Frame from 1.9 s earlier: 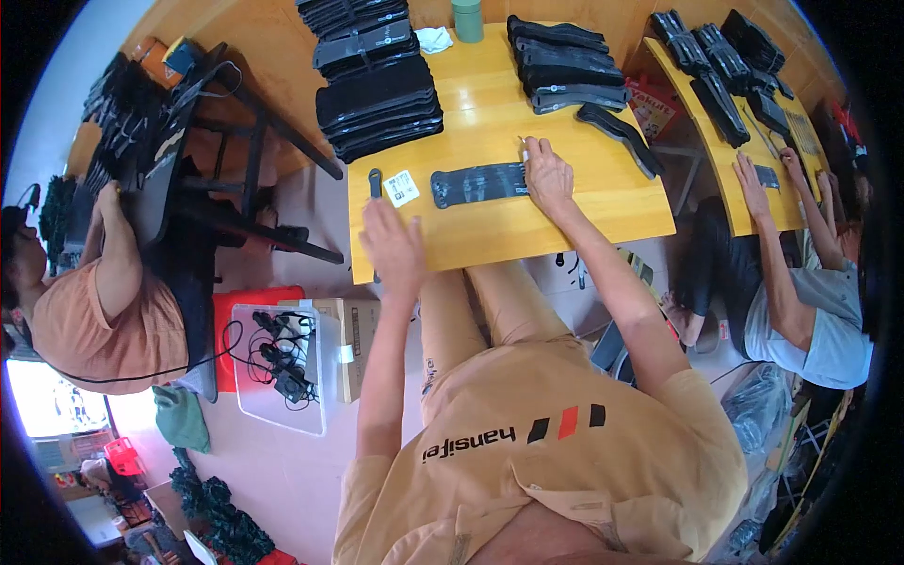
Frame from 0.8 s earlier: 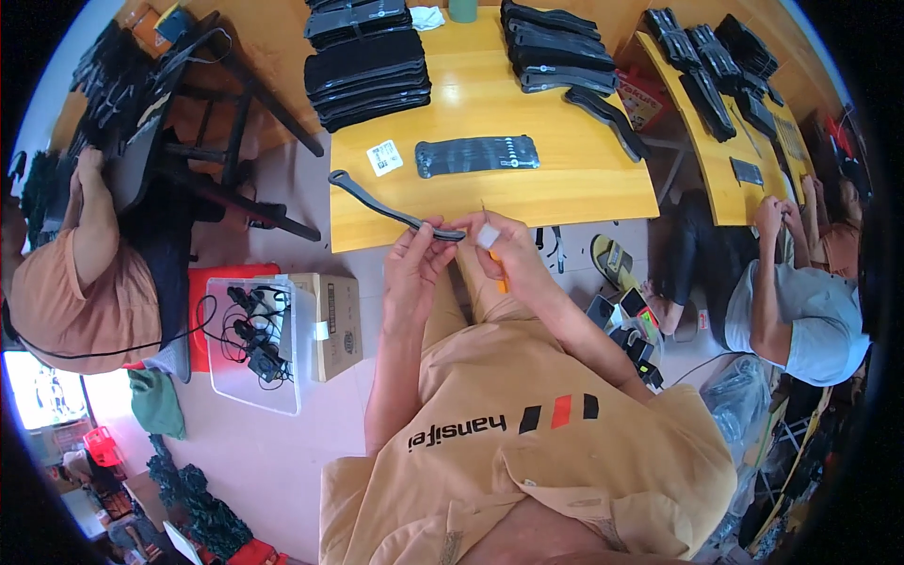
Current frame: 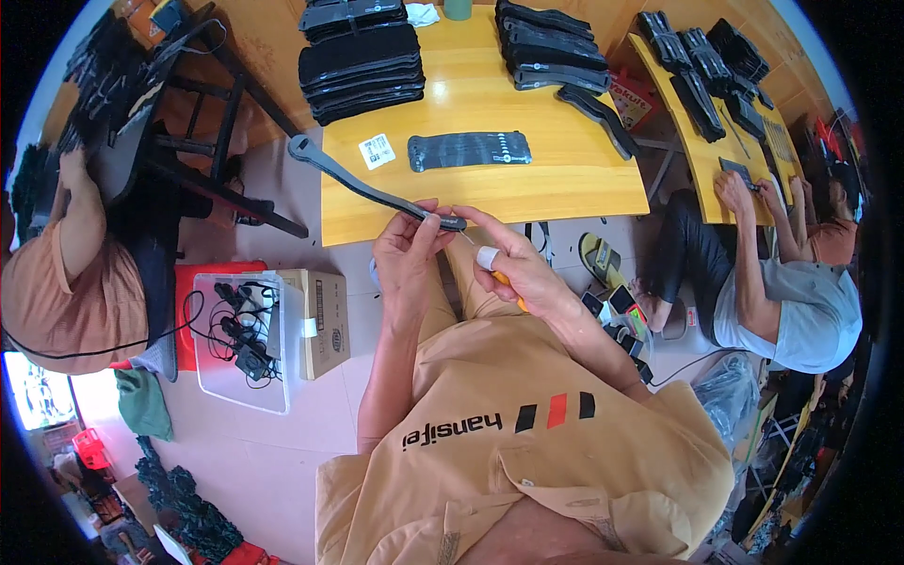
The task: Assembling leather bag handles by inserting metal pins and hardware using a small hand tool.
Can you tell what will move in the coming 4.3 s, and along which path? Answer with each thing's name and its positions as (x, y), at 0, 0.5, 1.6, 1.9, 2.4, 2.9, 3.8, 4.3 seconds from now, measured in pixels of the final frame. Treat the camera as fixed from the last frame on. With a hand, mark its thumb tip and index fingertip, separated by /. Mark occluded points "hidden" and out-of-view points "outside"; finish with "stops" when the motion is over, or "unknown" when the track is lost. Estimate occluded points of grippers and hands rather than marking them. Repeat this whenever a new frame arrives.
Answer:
small stack of black hook-and-loop straps: (373, 194) (374, 194) (365, 212) (362, 220) (373, 263) (381, 292) (384, 284) (391, 216)
small screwdriver with orange handle: (500, 277) (501, 278) (488, 268) (479, 260) (482, 265) (485, 269) (498, 275) (505, 268)
left hand: (433, 216)/(433, 202) (434, 216)/(433, 202) (427, 221)/(429, 207) (445, 222)/(439, 212) (446, 229)/(438, 221) (447, 231)/(439, 226) (457, 230)/(451, 228) (460, 238)/(456, 238)
right hand: (483, 255)/(461, 210) (487, 262)/(463, 211) (479, 257)/(457, 215) (484, 260)/(462, 214) (477, 268)/(459, 219) (481, 264)/(460, 220) (490, 254)/(471, 224) (509, 259)/(481, 227)

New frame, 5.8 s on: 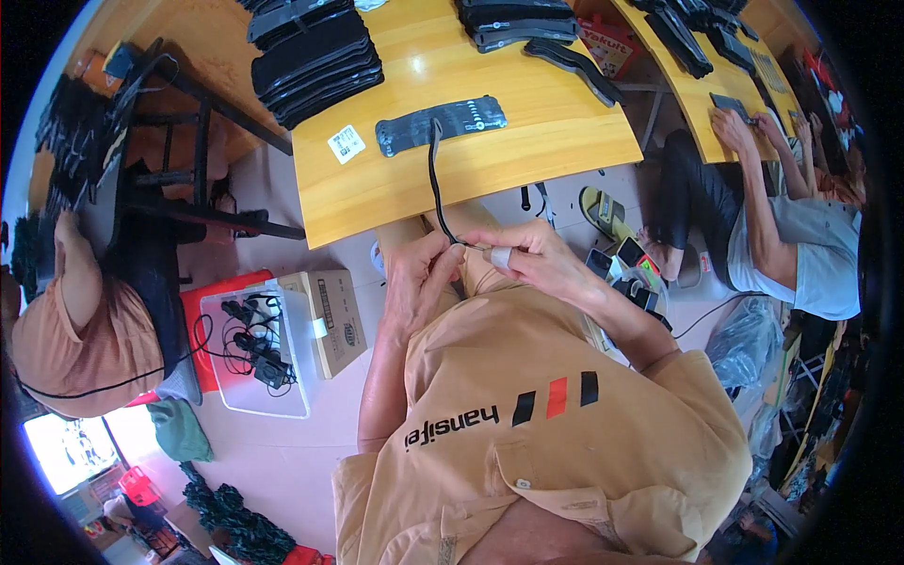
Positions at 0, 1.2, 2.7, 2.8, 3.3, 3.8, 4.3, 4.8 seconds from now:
small stack of black hook-and-loop straps: (434, 186) (466, 200) (329, 187) (340, 183) stops
black hook-and-loop strap: hidden hidden (569, 191) (577, 187) (555, 235) (489, 222) (445, 160) (446, 152)
small screwdriver with orange handle: (504, 257) (514, 258) (616, 201) (621, 199) (612, 216) (568, 187) (534, 135) (528, 128)
left hand: (458, 248)/(452, 263) (459, 257)/(454, 283) (343, 230)/(353, 226) (349, 226)/(364, 227) (348, 238)/(369, 244) (447, 239)/(449, 236) (388, 164)/(388, 165) (388, 155)/(385, 160)
right hand: (508, 261)/(465, 241) (481, 279)/(478, 264) (609, 199)/(603, 189) (613, 195)/(603, 181) (593, 224)/(583, 214) (541, 196)/(532, 184) (509, 140)/(511, 140) (505, 132)/(507, 131)

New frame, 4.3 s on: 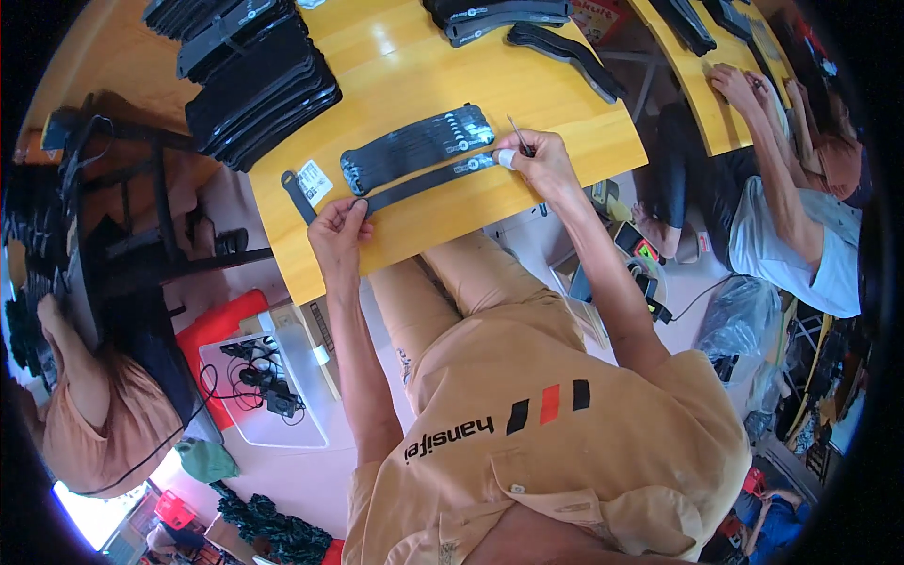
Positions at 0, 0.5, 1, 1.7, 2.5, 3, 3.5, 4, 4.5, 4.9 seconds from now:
small stack of black hook-and-loop straps: (311, 219) (311, 219) (311, 219) (311, 219) (311, 219) (311, 219) (311, 219) (315, 217) (330, 243) (334, 259)
small screwdriver with orange handle: (525, 148) (517, 137) (514, 135) (514, 136) (511, 131) (514, 121) (470, 115) (441, 111) (464, 208) (462, 310)
left hand: (361, 202)/(362, 201) (359, 189)/(357, 193) (360, 188)/(356, 193) (360, 187)/(356, 191) (363, 184)/(356, 191) (348, 183)/(340, 185) (439, 172)/(404, 136) (345, 221)/(296, 211) (355, 260)/(349, 254) (381, 286)/(386, 269)
right hand: (497, 157)/(498, 155) (491, 143)/(492, 142) (489, 141)/(493, 140) (494, 140)/(492, 139) (492, 136)/(493, 137) (500, 123)/(499, 124) (436, 117)/(432, 100) (440, 112)/(430, 91) (440, 210)/(428, 187) (427, 293)/(413, 290)

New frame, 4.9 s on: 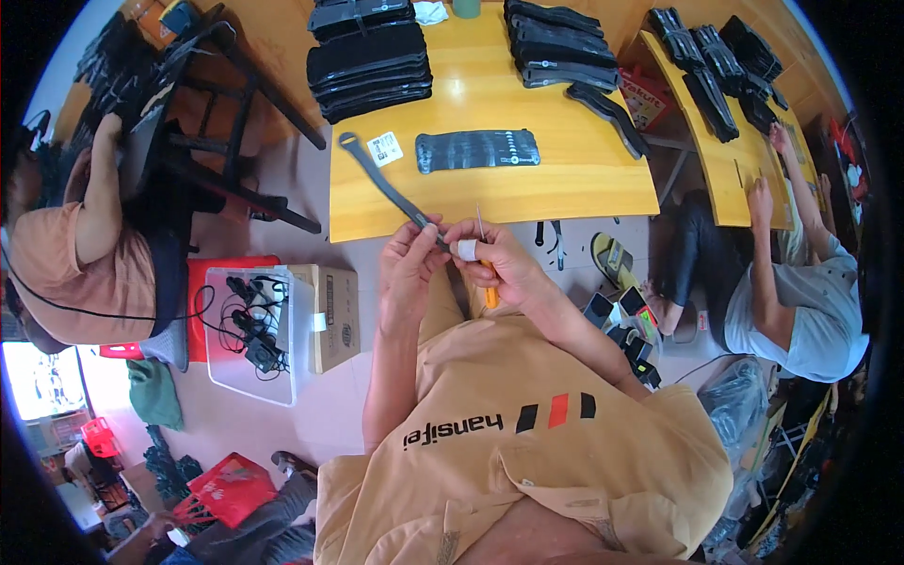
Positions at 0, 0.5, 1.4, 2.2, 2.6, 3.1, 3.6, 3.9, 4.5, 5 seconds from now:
small stack of black hook-and-loop straps: (393, 195) (364, 205) (355, 235) (346, 246) (341, 258) (358, 245) (359, 260) (366, 279) (375, 272) (383, 239)
small screwdriver with orange handle: (486, 264) (485, 273) (470, 270) (466, 270) (464, 267) (463, 268) (467, 268) (466, 271) (476, 269) (491, 283)
left hand: (426, 224)/(432, 215) (409, 220)/(410, 211) (420, 235)/(402, 219) (414, 235)/(398, 225) (418, 239)/(401, 231) (417, 238)/(410, 229) (432, 236)/(434, 235) (435, 239)/(437, 235) (442, 239)/(444, 238) (455, 257)/(457, 257)
right hand: (462, 239)/(451, 236) (478, 253)/(453, 214) (477, 277)/(438, 225) (466, 269)/(436, 228) (469, 271)/(434, 230) (468, 273)/(435, 235) (465, 266)/(444, 228) (464, 267)/(448, 229) (470, 256)/(455, 227) (478, 279)/(457, 264)

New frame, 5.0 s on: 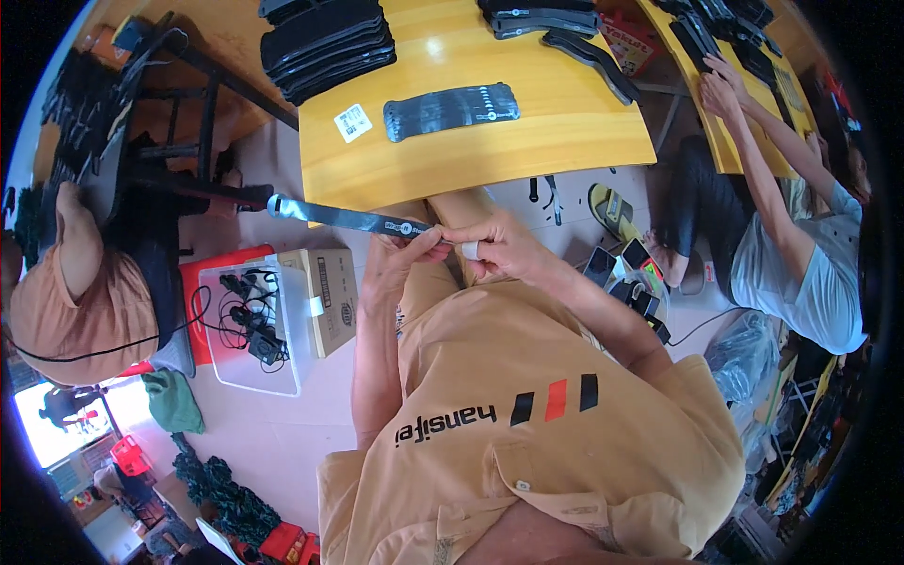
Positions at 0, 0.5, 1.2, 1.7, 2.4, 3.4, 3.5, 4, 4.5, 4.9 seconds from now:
small stack of black hook-and-loop straps: (356, 220) (350, 230) (389, 160) (395, 168) (404, 178) (484, 215) (477, 241) (482, 221) (460, 161) (295, 166)
black hook-and-loop strap: hidden hidden hidden hidden hidden hidden hidden hidden (498, 159) (622, 150)
small screwdriver with orange handle: (477, 251) (472, 240) (472, 237) (506, 254) (476, 246) (499, 251) (517, 267) (513, 243) (563, 203) (674, 217)
left hand: (436, 229)/(439, 228) (429, 215)/(428, 220) (436, 214)/(440, 225) (441, 232)/(430, 239) (438, 220)/(437, 237) (465, 250)/(460, 269) (465, 239)/(462, 262) (478, 210)/(472, 242) (394, 156)/(378, 194) (226, 206)/(227, 237)
right hand: (463, 249)/(440, 235) (469, 234)/(437, 207) (459, 234)/(439, 213) (489, 247)/(447, 230) (484, 249)/(448, 214) (480, 257)/(490, 274) (499, 223)/(508, 254) (498, 204)/(504, 230) (573, 153)/(573, 180) (706, 182)/(701, 206)

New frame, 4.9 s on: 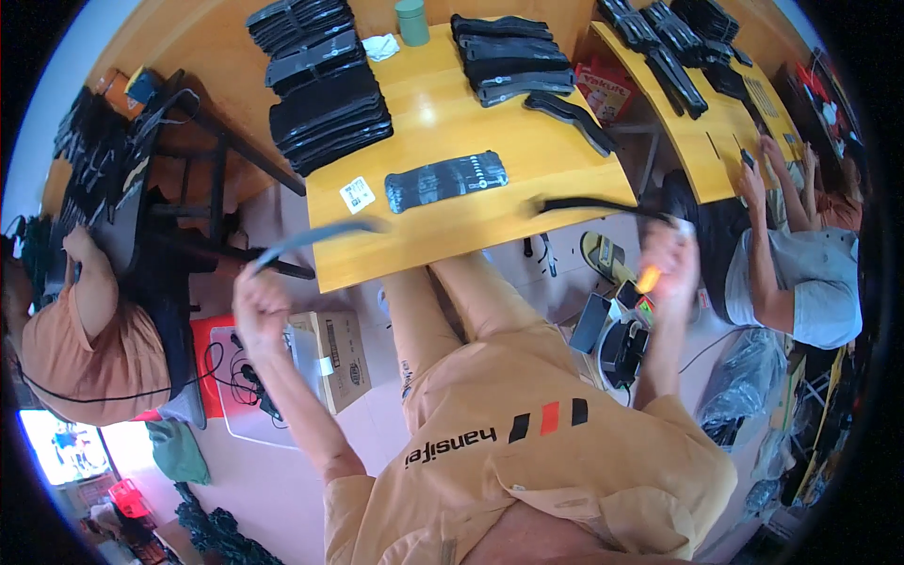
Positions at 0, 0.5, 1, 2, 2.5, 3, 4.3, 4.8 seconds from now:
small stack of black hook-and-loop straps: (311, 236) (262, 243) (341, 230) stops
black hook-and-loop strap: (605, 203) (617, 241) (602, 259) (458, 274) (456, 270) (452, 217) (455, 203) (456, 202)
small screwdriver with orange handle: (657, 258) (657, 260) (651, 267) (578, 278) (553, 264) (537, 202) (530, 186) (529, 186)
left hand: (247, 269)/(248, 297) (254, 256)/(270, 256) (330, 271)/(356, 284) (473, 272)/(477, 266) (459, 264)/(462, 259) (397, 225)/(400, 222) (400, 210)/(394, 213) (400, 209)/(394, 213)
right hand: (684, 221)/(680, 244) (663, 228)/(664, 245) (652, 238)/(654, 254) (555, 284)/(551, 275) (528, 265)/(525, 264) (515, 205)/(517, 208) (512, 188)/(516, 191) (512, 187)/(516, 191)

